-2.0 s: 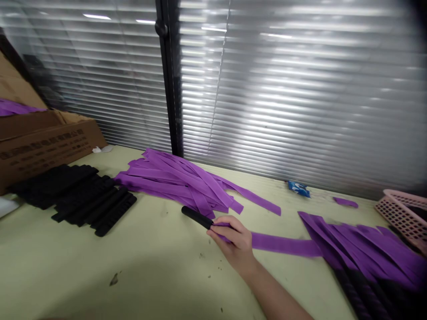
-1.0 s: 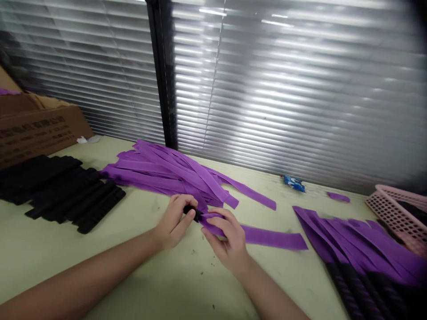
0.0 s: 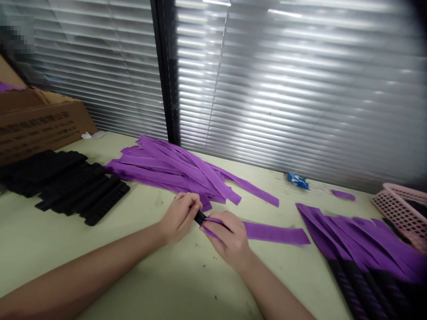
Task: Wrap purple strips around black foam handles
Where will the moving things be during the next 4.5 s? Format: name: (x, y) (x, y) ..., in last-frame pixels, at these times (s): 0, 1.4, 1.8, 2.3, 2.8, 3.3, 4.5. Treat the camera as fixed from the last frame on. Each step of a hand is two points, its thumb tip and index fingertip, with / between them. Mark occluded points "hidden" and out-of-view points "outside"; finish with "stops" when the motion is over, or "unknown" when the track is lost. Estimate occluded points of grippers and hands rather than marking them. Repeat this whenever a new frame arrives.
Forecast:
right hand: (206, 227)/(202, 226) (204, 228)/(199, 227) (204, 224)/(199, 220) (205, 222)/(195, 217) (205, 223)/(195, 219) (206, 224)/(196, 218) (206, 224)/(198, 217)

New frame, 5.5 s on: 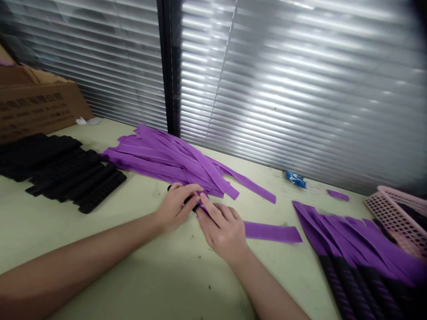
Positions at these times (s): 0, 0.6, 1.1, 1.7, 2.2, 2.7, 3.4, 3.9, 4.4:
black foam handle: (186, 199) (187, 200) (186, 200) (187, 201) (186, 198) (183, 193) stops
left hand: (198, 196)/(203, 194) (196, 197)/(202, 201) (196, 196)/(199, 203) (197, 198)/(201, 204) (195, 191)/(197, 197) (189, 187)/(194, 188) (199, 205)/(202, 194) (203, 201)/(202, 194) (202, 197)/(202, 193)
right hand: (202, 215)/(198, 210) (201, 217)/(196, 212) (201, 218)/(197, 213) (201, 219)/(196, 214) (203, 214)/(199, 209) (201, 214)/(199, 205) (207, 207)/(205, 199) stops

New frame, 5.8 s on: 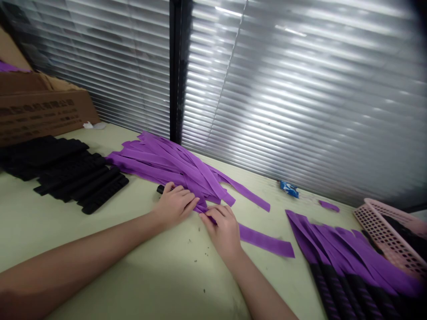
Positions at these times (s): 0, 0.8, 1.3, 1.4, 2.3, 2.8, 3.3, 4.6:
left hand: (197, 199)/(191, 204) (198, 202)/(193, 202) (197, 203)/(194, 204) (196, 203)/(194, 205) (193, 205)/(194, 207) (194, 213)/(198, 208) (197, 212)/(201, 208) (189, 208)/(198, 208)

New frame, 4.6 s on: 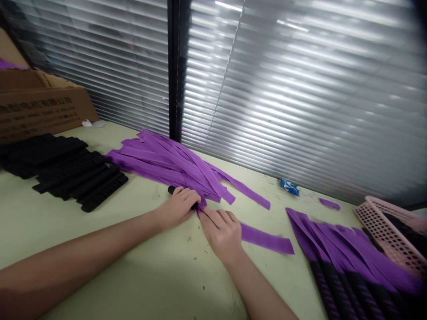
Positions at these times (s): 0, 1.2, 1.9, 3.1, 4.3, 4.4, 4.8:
left hand: (189, 206)/(198, 206) (195, 210)/(199, 212) (191, 198)/(199, 194) (194, 203)/(203, 198) (185, 196)/(196, 194) stops

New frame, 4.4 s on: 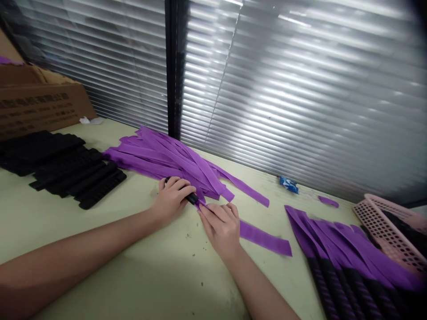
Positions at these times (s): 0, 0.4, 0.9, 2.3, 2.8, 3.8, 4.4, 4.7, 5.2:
left hand: (184, 194)/(194, 192) (186, 195)/(196, 194) (189, 196)/(196, 195) (193, 201)/(199, 197) (195, 200)/(199, 194) (195, 213)/(203, 204) (193, 213)/(202, 206) (196, 208)/(201, 201) (194, 205)/(197, 199)

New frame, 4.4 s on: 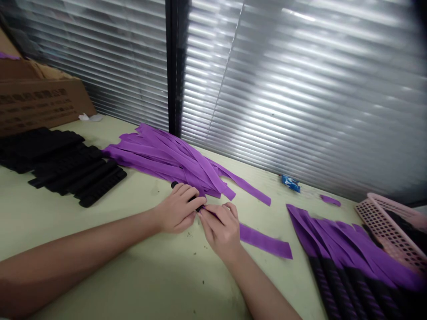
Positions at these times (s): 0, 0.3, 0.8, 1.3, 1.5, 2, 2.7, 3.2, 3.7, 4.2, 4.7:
black foam handle: (187, 196) (186, 193) (183, 192) (182, 190) (181, 191) (180, 191) (185, 191) (187, 192) (188, 193) (189, 187) (189, 184)
purple fabric strip: (244, 233) (244, 230) (246, 231) (246, 231) (247, 232) (246, 228) (248, 226) (247, 223) (246, 226) (250, 219) (250, 220)
left hand: (194, 212)/(203, 205) (197, 206)/(202, 199) (195, 203)/(198, 198) (195, 203)/(197, 197) (194, 202)/(197, 196) (194, 203)/(197, 197) (199, 203)/(203, 193) (199, 202)/(204, 194) (199, 204)/(206, 195) (187, 196)/(203, 186) (188, 191)/(200, 185)
right hand: (203, 212)/(199, 212) (204, 208)/(202, 205) (203, 208)/(202, 206) (203, 208)/(205, 210) (202, 208)/(208, 212) (203, 208)/(206, 212) (209, 205)/(206, 204) (210, 205)/(206, 202) (208, 206)/(202, 205) (214, 202)/(211, 200) (212, 200)/(209, 198)

